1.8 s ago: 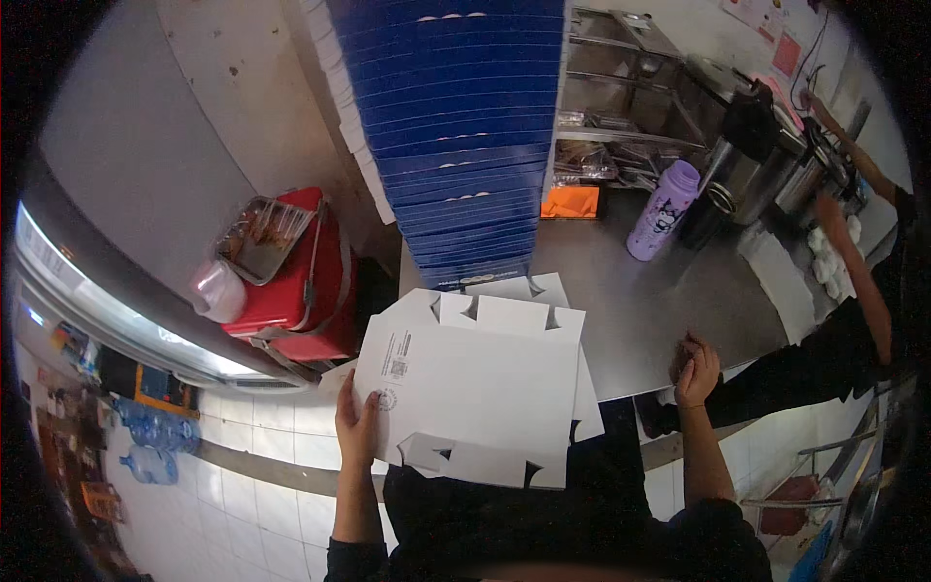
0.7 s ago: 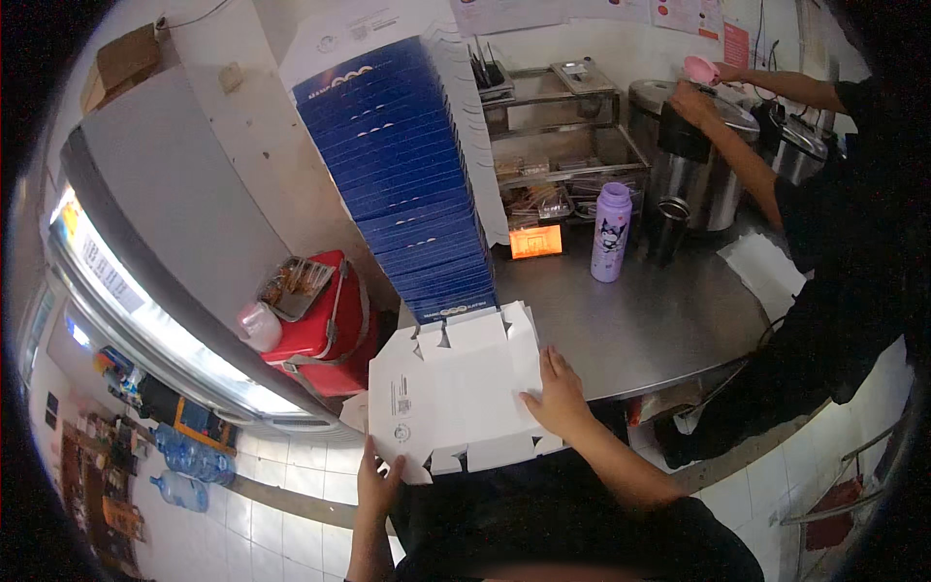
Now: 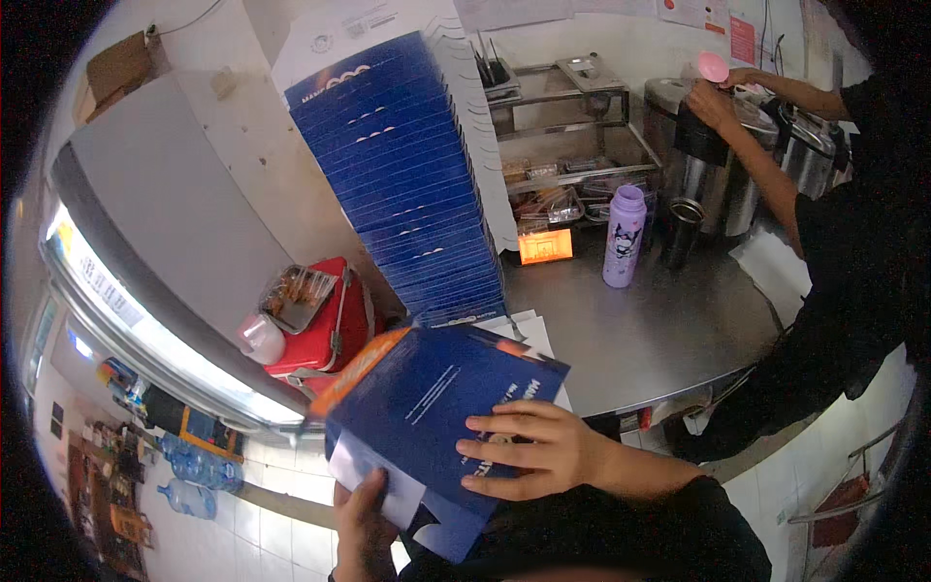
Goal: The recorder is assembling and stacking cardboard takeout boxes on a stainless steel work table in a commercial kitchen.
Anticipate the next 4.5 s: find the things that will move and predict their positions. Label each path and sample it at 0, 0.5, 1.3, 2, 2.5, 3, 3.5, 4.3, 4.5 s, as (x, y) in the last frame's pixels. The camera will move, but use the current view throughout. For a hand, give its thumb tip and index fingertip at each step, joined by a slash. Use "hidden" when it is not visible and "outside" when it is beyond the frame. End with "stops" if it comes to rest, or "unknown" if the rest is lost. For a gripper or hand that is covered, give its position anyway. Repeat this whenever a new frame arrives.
blue and white cardboard takeout box: (436, 422) (408, 450) (381, 429) (435, 405) (431, 416) (351, 405) (374, 441) (440, 409) (435, 415)
left hand: (374, 477)/(366, 434) (418, 469)/(397, 443) (440, 486)/(443, 462) (443, 478)/(438, 470) (433, 475)/(419, 446) (328, 495)/(313, 424) (375, 464)/(366, 441) (439, 474)/(442, 454) (434, 470)/(417, 427)
right hand: (498, 472)/(477, 474) (509, 474)/(486, 462) (499, 492)/(488, 471) (460, 474)/(451, 463) (474, 425)/(475, 359) (425, 484)/(402, 467) (449, 493)/(424, 459) (470, 457)/(459, 435) (479, 470)/(480, 456)

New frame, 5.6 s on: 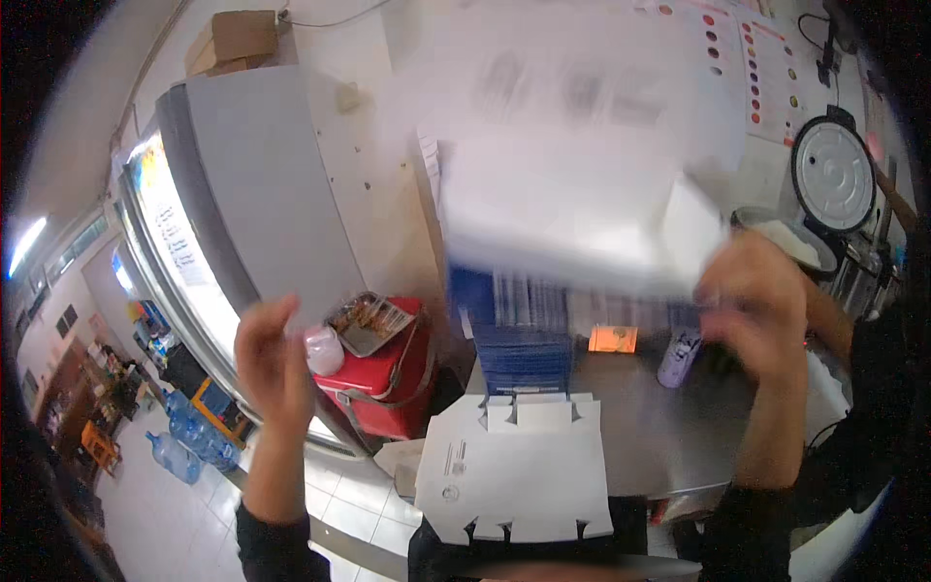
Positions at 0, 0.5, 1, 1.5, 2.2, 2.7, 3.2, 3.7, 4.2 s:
blue and white cardboard takeout box: (575, 189) (495, 100) (496, 121) (489, 124) (488, 117) (505, 121) stops
blue and white cardboard takeout box: (516, 469) (516, 469) (516, 469) (516, 469) (516, 469) (516, 469) (516, 469) (532, 467) (496, 440)
left hand: (298, 334)/(273, 296) (460, 152)/(452, 139) (407, 122)/(410, 125) (420, 115)/(432, 120) (434, 102)/(450, 116) (534, 427)/(548, 391) (540, 443)/(539, 402) (534, 429)/(543, 423) (487, 450)/(468, 419)
right hand: (687, 327)/(703, 299) (545, 114)/(550, 107) (553, 69)/(546, 83) (562, 75)/(551, 88) (546, 83)/(559, 96) (624, 404)/(633, 379) (630, 458)/(635, 445) (622, 456)/(627, 438) (569, 469)/(566, 456)

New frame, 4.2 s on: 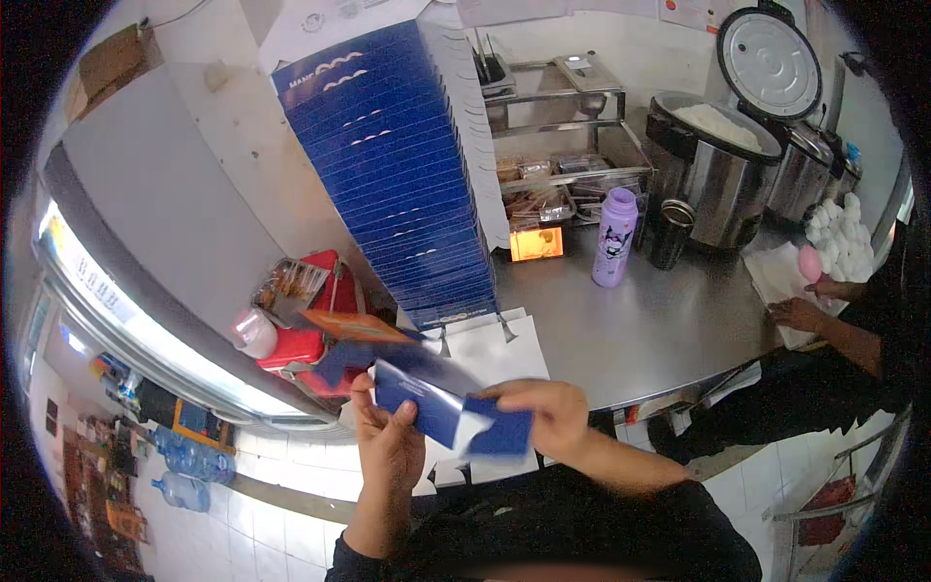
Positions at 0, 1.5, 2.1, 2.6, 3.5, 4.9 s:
blue and white cardboard takeout box: (415, 390) (302, 390) (322, 373) (298, 393) (294, 417) (299, 418)
purple cartoon water bottle: (615, 237) (618, 233) (691, 391) (734, 449) (733, 535) (764, 523)
left hand: (408, 403)/(383, 374) (368, 474)/(348, 440) (337, 447)/(336, 432) (333, 459)/(327, 442) (327, 470)/(319, 456) (344, 469)/(350, 456)
right hand: (496, 409)/(485, 398) (592, 250)/(622, 227) (661, 329)/(713, 272) (687, 352)/(795, 325) (707, 410)/(860, 426) unknown

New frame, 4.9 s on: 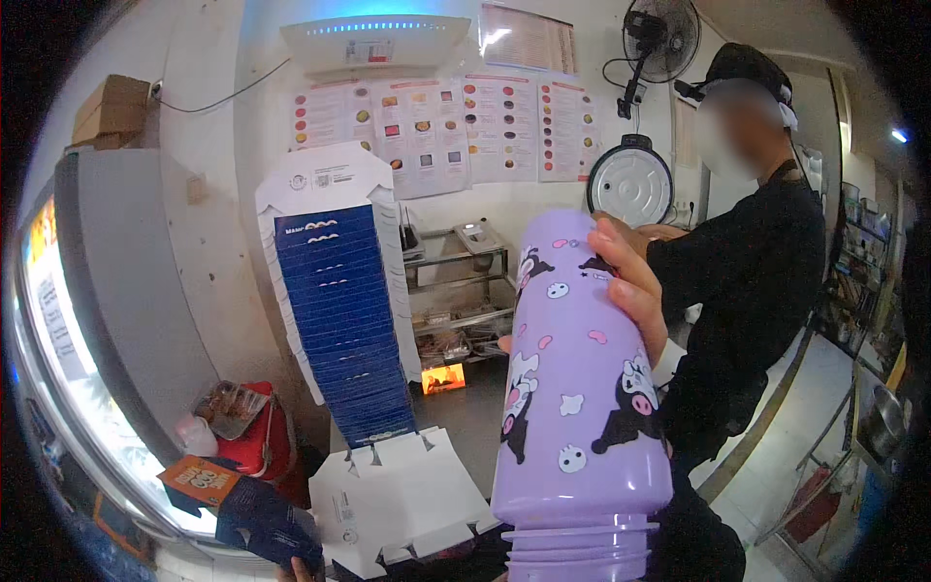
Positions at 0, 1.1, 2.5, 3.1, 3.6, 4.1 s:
blue and white cardboard takeout box: (247, 512) (236, 498) (405, 491) (413, 485) (394, 473) (360, 458)
purple cartoon water bottle: (579, 386) (572, 415) (501, 360) stops
left hand: (295, 558)/(298, 552) (261, 557)/(250, 547) (369, 544)/(366, 529) (377, 533)/(373, 515) (389, 538)/(389, 521) (358, 522)/(351, 514)
right hand: (529, 327)/(596, 288) (561, 380)/(580, 349) (406, 504)/(395, 471) (421, 484)/(419, 454) (415, 505)/(409, 494) (406, 468)/(391, 425)

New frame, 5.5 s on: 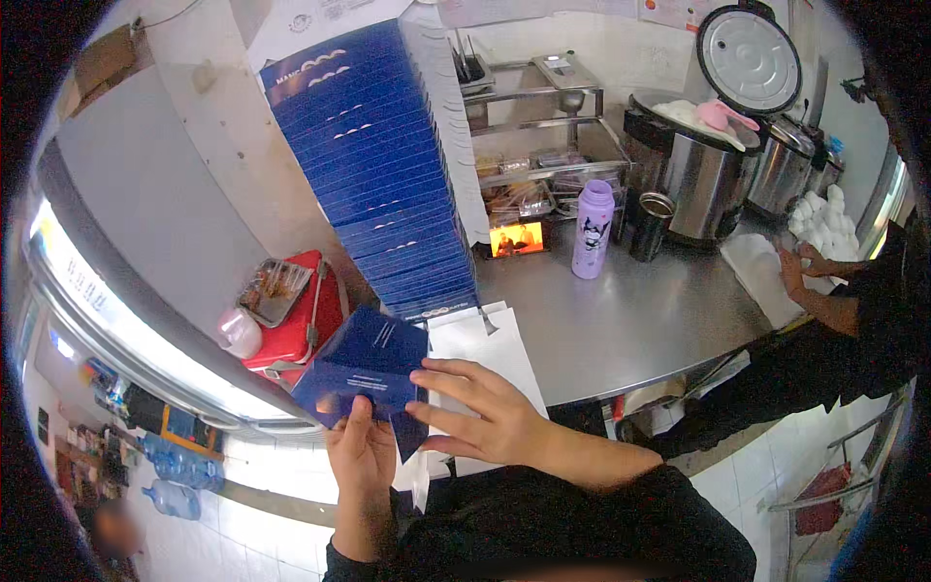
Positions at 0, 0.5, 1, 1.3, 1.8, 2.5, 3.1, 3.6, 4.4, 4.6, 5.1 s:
blue and white cardboard takeout box: (371, 386) (382, 414) (403, 381) (408, 399) (411, 396) outside (300, 26) (317, 44) (320, 52) (316, 54) hidden
left hand: (358, 398)/(352, 378) (395, 440)/(380, 412) (423, 444)/(431, 425) (425, 448)/(413, 409) (445, 449)/(434, 407) (267, 139)/(229, 109) (267, 74)/(263, 71) (263, 69)/(281, 62) (254, 65)/(263, 65) (260, 57)/(272, 55) (307, 210)/(294, 202)
right hand: (429, 446)/(414, 403) (463, 457)/(433, 434) (458, 432)/(452, 405) (459, 433)/(460, 421) (460, 442)/(460, 426) outside outside/(382, 1) outside/(374, 5) outside/(381, 3) outside/(376, 1) (474, 177)/(468, 164)

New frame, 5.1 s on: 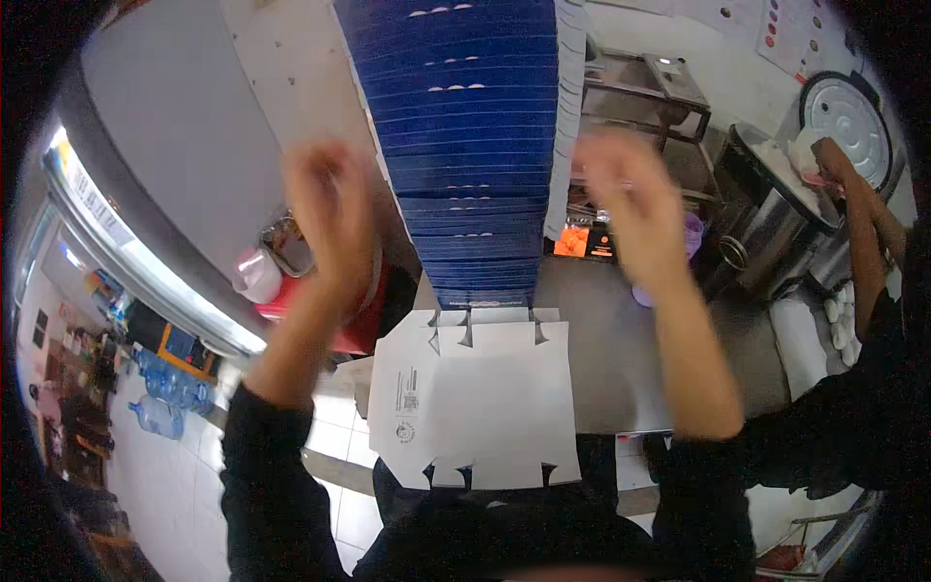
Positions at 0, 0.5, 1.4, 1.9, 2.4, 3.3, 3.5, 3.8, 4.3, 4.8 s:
blue and white cardboard takeout box: (477, 403) (477, 403) (451, 364) (458, 369) (504, 364) (522, 369) (537, 387) (445, 411) (434, 408) (417, 397)
left hand: (368, 166)/(353, 154) (495, 365)/(497, 319) (420, 373)/(419, 337) (501, 436)/(513, 401) (478, 450)/(487, 433) (472, 458)/(483, 444) (458, 444)/(468, 441) (434, 460)/(432, 394) (426, 425)/(424, 402) (460, 445)/(464, 431)
right hand: (590, 185)/(584, 165) (611, 392)/(614, 380) (580, 408)/(561, 402) (538, 444)/(545, 442) (530, 443)/(512, 421) (575, 396)/(596, 354) (586, 377)/(592, 329) (500, 474)/(493, 426) (495, 462)/(500, 408) (500, 459)/(500, 430)

